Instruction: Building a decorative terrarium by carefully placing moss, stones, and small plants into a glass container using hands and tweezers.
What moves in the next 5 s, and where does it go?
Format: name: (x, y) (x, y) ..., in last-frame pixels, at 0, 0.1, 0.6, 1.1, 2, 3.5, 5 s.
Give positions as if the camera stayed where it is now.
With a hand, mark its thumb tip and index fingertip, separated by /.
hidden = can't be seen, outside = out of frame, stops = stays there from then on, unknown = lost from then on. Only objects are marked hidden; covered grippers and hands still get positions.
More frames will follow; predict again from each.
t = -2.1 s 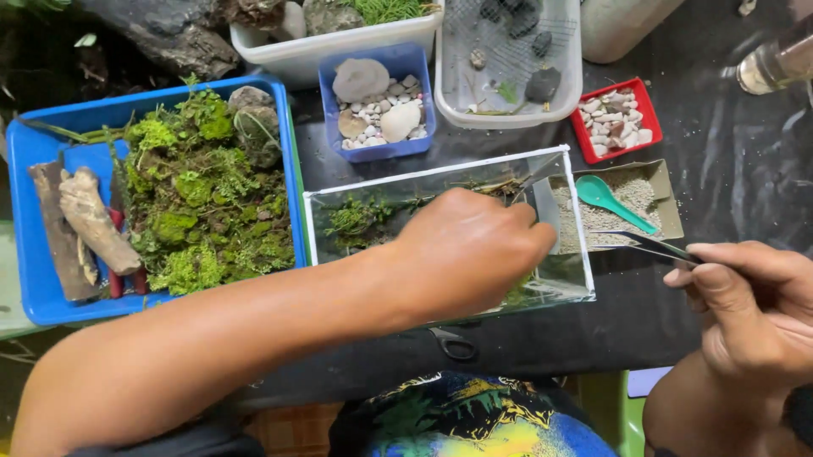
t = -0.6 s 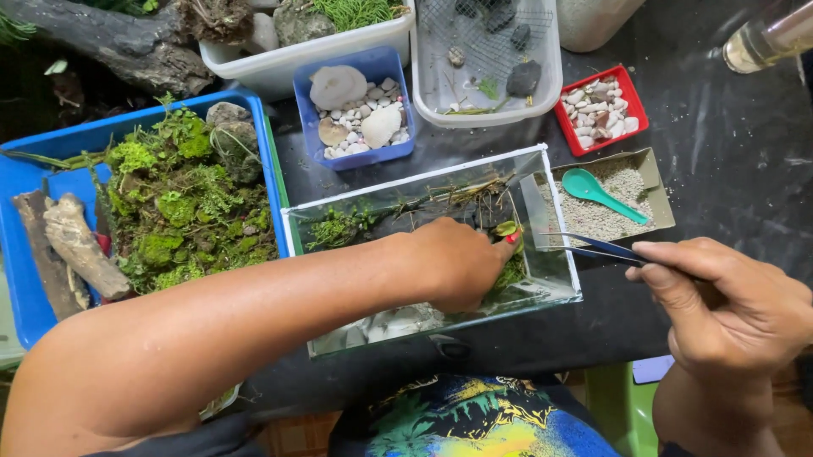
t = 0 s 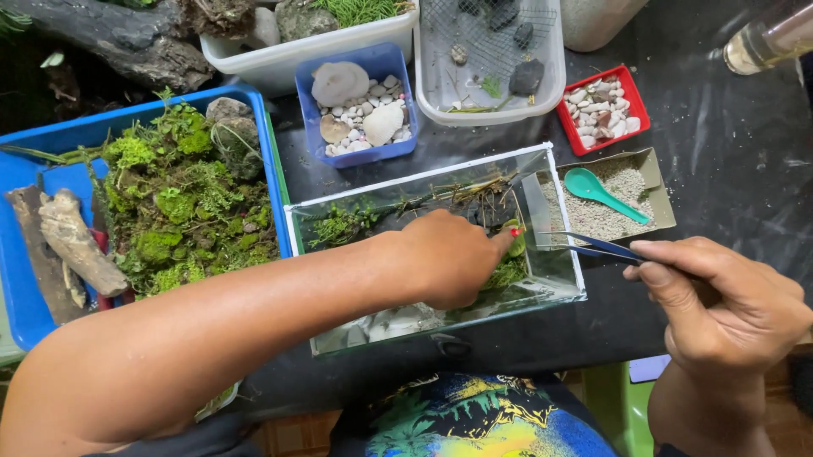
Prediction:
long pale spiral shell: hidden hidden hidden (439, 272) (439, 272) (492, 274) (487, 273)
left hand: (456, 264)/(517, 230) (459, 267)/(515, 233) (456, 277)/(481, 260) (351, 334)/(381, 312) (351, 316)/(369, 306) (452, 266)/(465, 276) (444, 272)/(453, 281)
right hand: (638, 254)/(648, 241) (639, 254)/(647, 242) (650, 252)/(658, 238) (597, 279)/(576, 260) (568, 258)/(569, 283) (564, 266)/(562, 286) (569, 268)/(563, 284)

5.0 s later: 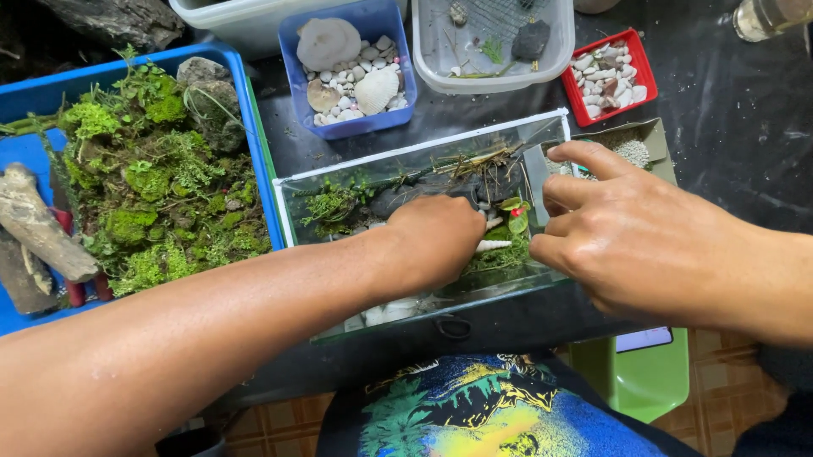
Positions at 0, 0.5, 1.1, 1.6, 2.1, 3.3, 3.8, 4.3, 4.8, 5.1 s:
curved metal tweezers: hidden hidden hidden hidden hidden (577, 225) (634, 201) (604, 221) (629, 199) (660, 201)
left hand: (446, 245)/(454, 254) (434, 247)/(445, 255) (432, 245)/(445, 254) (437, 243)/(449, 256) (430, 241)/(442, 251) (430, 250)/(439, 257) (413, 299)/(438, 275) (386, 294)/(402, 282) (341, 284)/(345, 287) (330, 285)/(340, 292)
right hand: (582, 237)/(574, 254) (590, 235)/(578, 254) (592, 235)/(589, 251) (594, 228)/(564, 236) (592, 230)/(559, 236) (633, 225)/(591, 219) (703, 218)/(699, 191) (664, 225)/(675, 204) (667, 239)/(682, 222) (669, 235)/(680, 168)

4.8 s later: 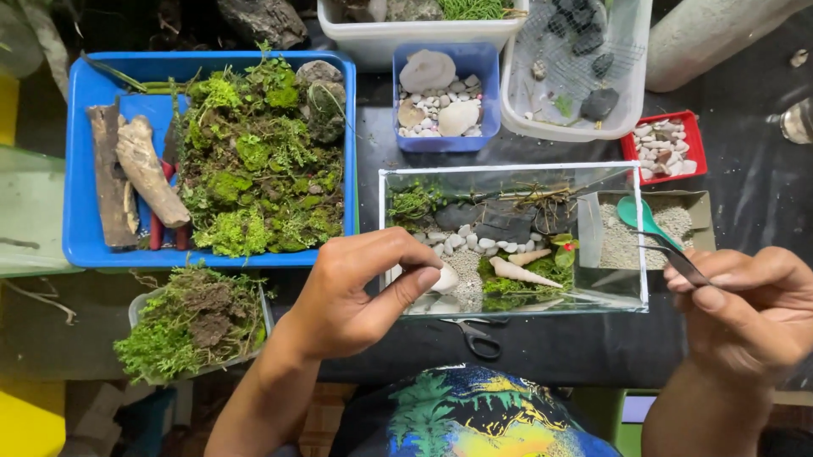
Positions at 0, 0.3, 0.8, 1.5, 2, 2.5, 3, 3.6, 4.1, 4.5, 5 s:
curved metal tweezers: (676, 258) (703, 265) (695, 254) (707, 252) (708, 253) (689, 244) (678, 242) (679, 242) (687, 238) (727, 206) (554, 211)
small white pebble: hidden hidden hidden hidden hidden hidden hidden hidden hidden (478, 74) (473, 197)
left hand: (434, 271)/(433, 275) (431, 268)/(427, 279) (420, 235)/(419, 233) (393, 94)/(409, 94) (398, 93)/(419, 94) (413, 82)/(417, 96) (440, 91)/(442, 104) (433, 97)/(444, 105) (430, 103)/(441, 103) (475, 73)/(476, 82) (466, 204)/(468, 201)
right hand: (708, 299)/(724, 286) (708, 297)/(725, 240) (704, 280)/(706, 255) (714, 264)/(711, 251) (705, 272)/(689, 261) (691, 265)/(689, 255) (686, 265)/(678, 251) (685, 261)/(680, 248) (697, 256)/(695, 241) (747, 240)/(756, 211) (592, 227)/(585, 210)

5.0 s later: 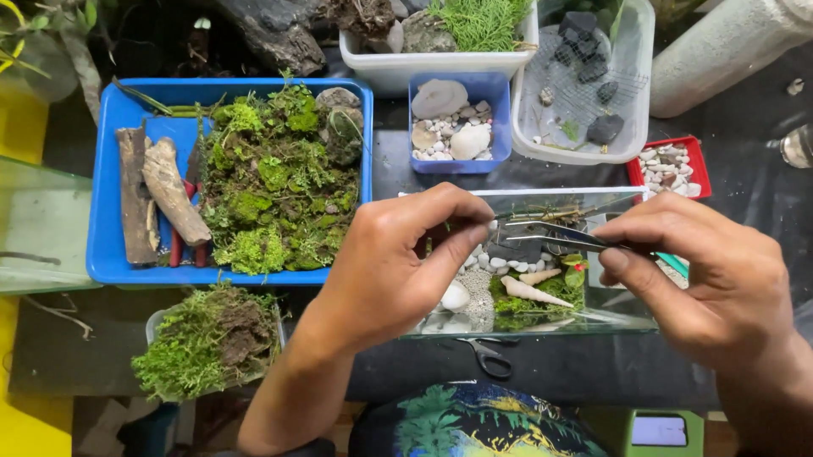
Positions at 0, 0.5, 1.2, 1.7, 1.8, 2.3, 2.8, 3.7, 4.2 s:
curved metal tweezers: (567, 236) (553, 247) (538, 250) (490, 261) (485, 258) (472, 248) (474, 249) (488, 241) (484, 247)
small white pebble: (492, 225) (492, 240) (485, 240) (452, 249) (452, 246) hidden hidden hidden hidden
left hand: (485, 231)/(487, 228) (484, 245)/(495, 237) (472, 247)/(486, 217) (437, 228)/(448, 216) (436, 229)/(447, 216) (436, 233)/(446, 221) (437, 233)/(447, 222) (441, 235)/(452, 227) (421, 233)/(443, 226)
right hand: (603, 252)/(596, 236) (585, 265)/(584, 250) (570, 267)/(572, 257) (516, 278)/(532, 285) (510, 275)/(527, 282) (506, 269)/(508, 269) (498, 266)/(505, 269) (508, 261)/(524, 266) (512, 270)/(529, 274)

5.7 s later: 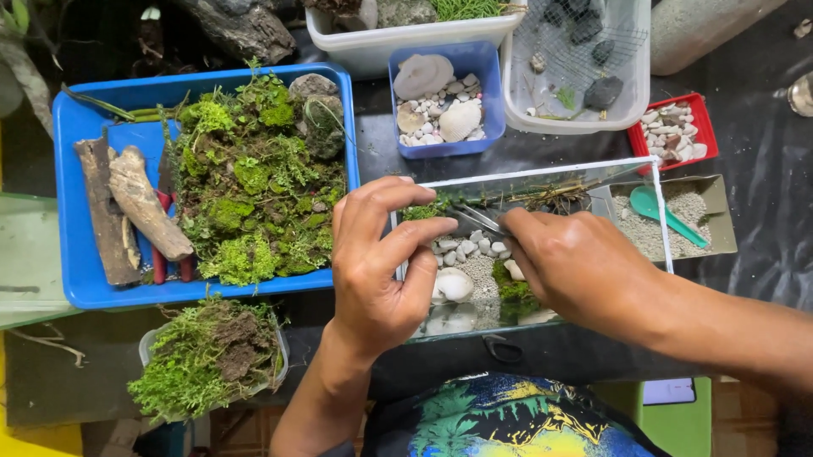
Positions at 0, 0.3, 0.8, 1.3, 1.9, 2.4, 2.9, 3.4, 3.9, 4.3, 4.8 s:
curved metal tweezers: (483, 220) (483, 217) (489, 228) (577, 232) (534, 238) (540, 99) (521, 90) (503, 80) (486, 72) (544, 159) (518, 221)
small white pebble: hidden hidden hidden hidden hidden hidden hidden hidden hidden (489, 162) (466, 228)
left hand: (420, 240)/(450, 226) (422, 238)/(451, 225) (421, 236)/(451, 224) (418, 231)/(446, 224) (412, 235)/(438, 223) (401, 236)/(419, 228) (401, 240)/(420, 232) (405, 234)/(423, 229) (406, 234)/(422, 229) (418, 237)/(426, 215) (472, 248)/(473, 228)
right hand: (512, 241)/(523, 244) (518, 239)/(522, 241) (521, 253)/(535, 252) (621, 260)/(615, 244) (578, 257)/(568, 231) (565, 103)/(559, 85) (500, 84)/(499, 85) (511, 87)/(508, 95) (511, 56)/(517, 81) (582, 168)/(570, 150) (556, 233)/(541, 220)

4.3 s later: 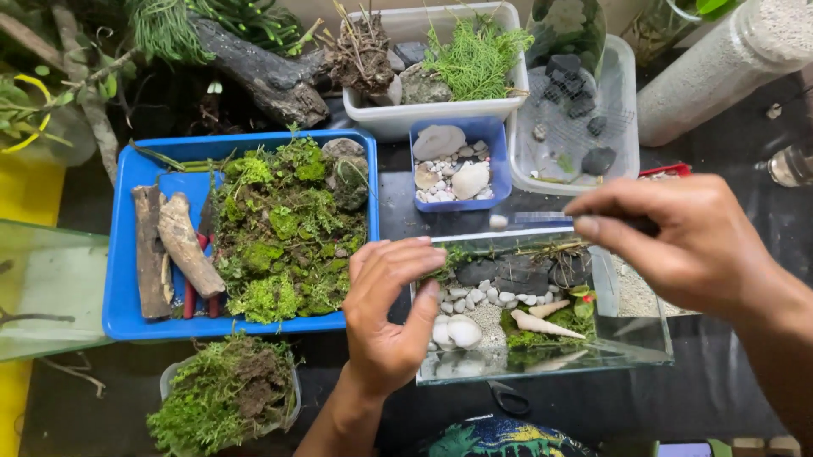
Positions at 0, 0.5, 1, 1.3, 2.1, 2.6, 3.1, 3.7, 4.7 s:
curved metal tweezers: (546, 221) (524, 274) (526, 275) (491, 284) hidden hidden hidden (522, 157) hidden
small white pebble: (498, 221) (477, 279) (473, 276) (457, 286) hidden hidden hidden hidden hidden
left hand: (435, 285)/(443, 267) (483, 297)/(485, 279) (461, 292)/(450, 254) (429, 281)/(434, 263) stops
right hand: (579, 230)/(568, 214) (558, 286)/(545, 273) (559, 288)/(552, 275) (511, 293)/(510, 289) (497, 280)/(485, 291) (507, 278)/(491, 290) (504, 280)/(489, 288) (539, 154)/(544, 152) (514, 138)/(515, 148)

